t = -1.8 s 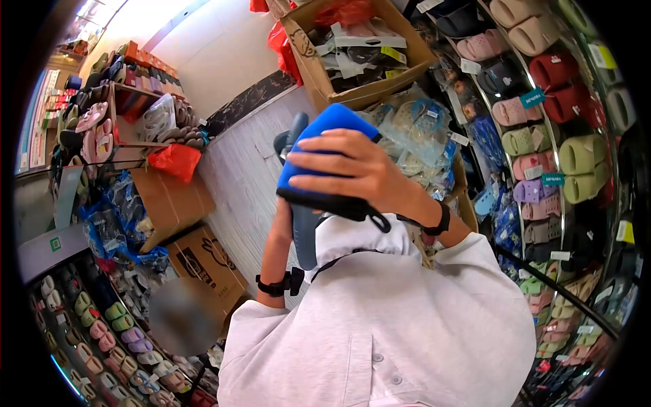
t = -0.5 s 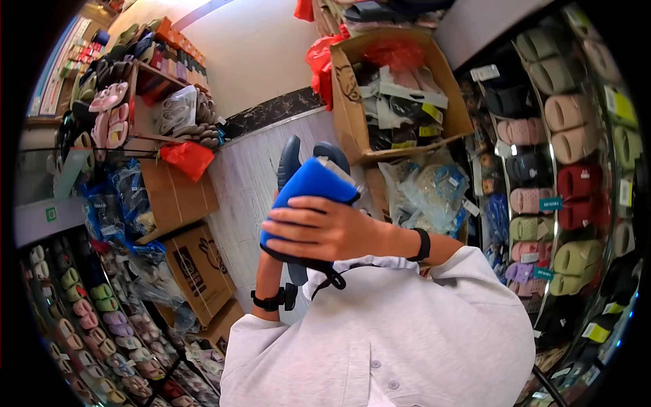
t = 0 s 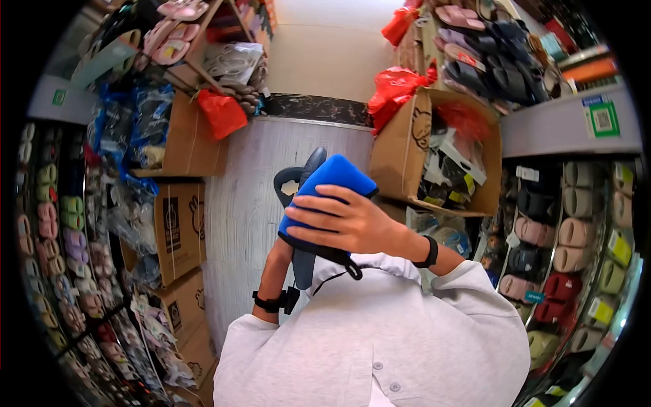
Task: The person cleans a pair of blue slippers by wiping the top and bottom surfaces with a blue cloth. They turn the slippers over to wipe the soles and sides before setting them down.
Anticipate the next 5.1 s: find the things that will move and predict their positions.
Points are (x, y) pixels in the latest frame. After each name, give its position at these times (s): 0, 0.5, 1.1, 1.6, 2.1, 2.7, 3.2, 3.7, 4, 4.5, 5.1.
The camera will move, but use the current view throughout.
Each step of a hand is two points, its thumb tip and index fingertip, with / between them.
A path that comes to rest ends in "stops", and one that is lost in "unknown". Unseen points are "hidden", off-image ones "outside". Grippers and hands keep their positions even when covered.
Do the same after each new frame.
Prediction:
pair of blue slippers: (304, 203) (268, 201) (190, 131) (162, 164) (140, 211) (136, 262) (120, 290) (135, 326) (144, 349) (168, 375) outside
blue cloth with black cuff: (328, 206) (253, 144) (170, 98) (123, 135) (82, 199) (80, 268) (84, 292) (105, 321) (116, 356) (147, 381) (174, 405)
left hand: (291, 188)/(318, 189) (232, 177)/(262, 170) (170, 134)/(197, 130) (148, 174)/(171, 165) (131, 219)/(142, 215) (133, 268)/(141, 268) (120, 305)/(122, 289) (140, 342)/(137, 327) (148, 361)/(146, 346) (171, 382)/(167, 368) outside
right hand: (318, 231)/(292, 227) (252, 169)/(224, 159) (175, 120)/(155, 124) (132, 152)/(114, 160) (91, 211)/(80, 217) (92, 275)/(84, 281) (91, 294)/(86, 301) (107, 319)/(108, 329) (121, 355)/(120, 362) (150, 379)/(154, 388) (174, 402)/outside

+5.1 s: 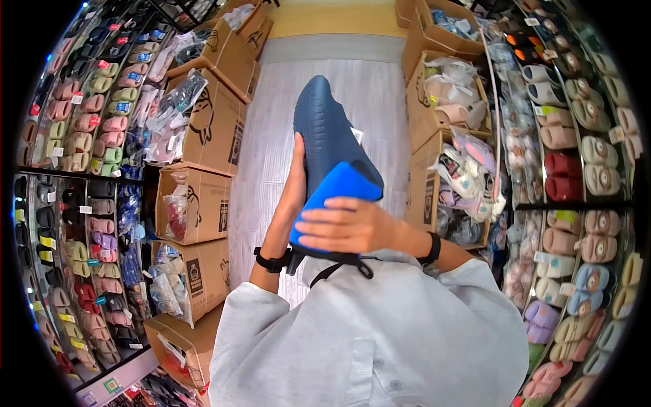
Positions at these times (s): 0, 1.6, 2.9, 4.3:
pair of blue slippers: (328, 148) (362, 13) outside (481, 6)
blue cloth with black cuff: (337, 210) (340, 4) outside outside
left hand: (297, 135)/(334, 140) (346, 8)/(365, 13) outside (471, 5)/(474, 10)
right hand: (326, 233)/(306, 232) (323, 8)/outside outside outside

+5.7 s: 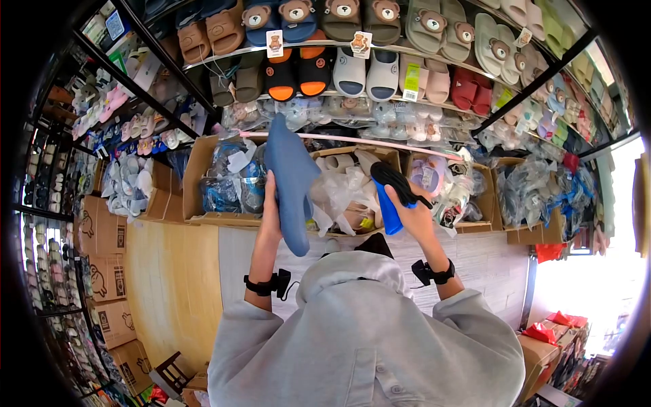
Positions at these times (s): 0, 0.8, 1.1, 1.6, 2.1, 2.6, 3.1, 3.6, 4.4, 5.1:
pair of blue slippers: (291, 181) (324, 205) (318, 183) (323, 214) (303, 188) (290, 189) (291, 187) (306, 197) (336, 215) (350, 212)
blue cloth with black cuff: (391, 196) (355, 176) (337, 224) (353, 185) (330, 242) (336, 253) (361, 230) (380, 229) (396, 233) (389, 239)
left hand: (268, 172)/(298, 176) (305, 192)/(318, 199) (301, 188)/(308, 201) (311, 192)/(321, 195) (278, 177)/(298, 173) (259, 174)/(295, 183) (290, 208)/(263, 185) (298, 216)/(288, 192) (345, 237)/(346, 222) (307, 210)/(303, 202)
right hand: (386, 185)/(390, 175) (337, 186)/(341, 149) (325, 242)/(305, 236) (327, 210)/(319, 183) (336, 266)/(305, 266) (339, 260)/(317, 253) (363, 238)/(348, 220) (381, 219)/(376, 203) (401, 207)/(394, 202) (385, 228)/(384, 215)

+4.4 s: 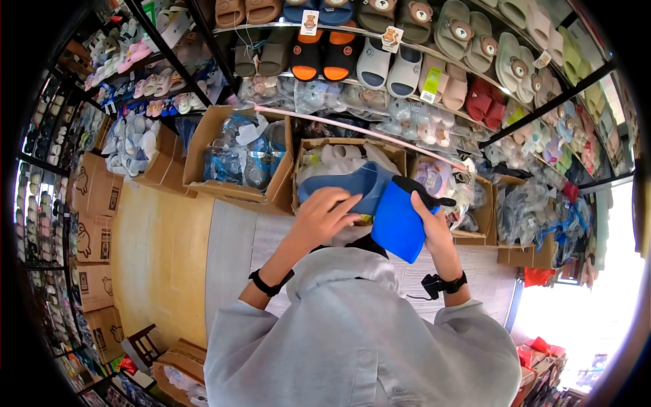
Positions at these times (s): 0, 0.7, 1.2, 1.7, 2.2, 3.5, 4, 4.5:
pair of blue slippers: (348, 188) (363, 187) (347, 204) (343, 198) (336, 207) (327, 208) (329, 199) (347, 188)
blue cloth with black cuff: (404, 217) (397, 220) (384, 235) (410, 199) (374, 191) (354, 178) (351, 170) (363, 159)
left hand: (355, 211)/(359, 193) (319, 180)/(316, 172) (335, 199)/(342, 175) (330, 204)/(329, 187) (329, 205)/(332, 180) (326, 204)/(328, 169) (321, 194)/(320, 160) (331, 182)/(333, 150)
right hand: (413, 191)/(405, 187) (395, 208)/(395, 196) (378, 226)/(379, 209) (407, 193)/(405, 170) (354, 207)/(352, 177) (354, 206)/(349, 174) (374, 251)/(374, 247) (401, 264)/(395, 267)

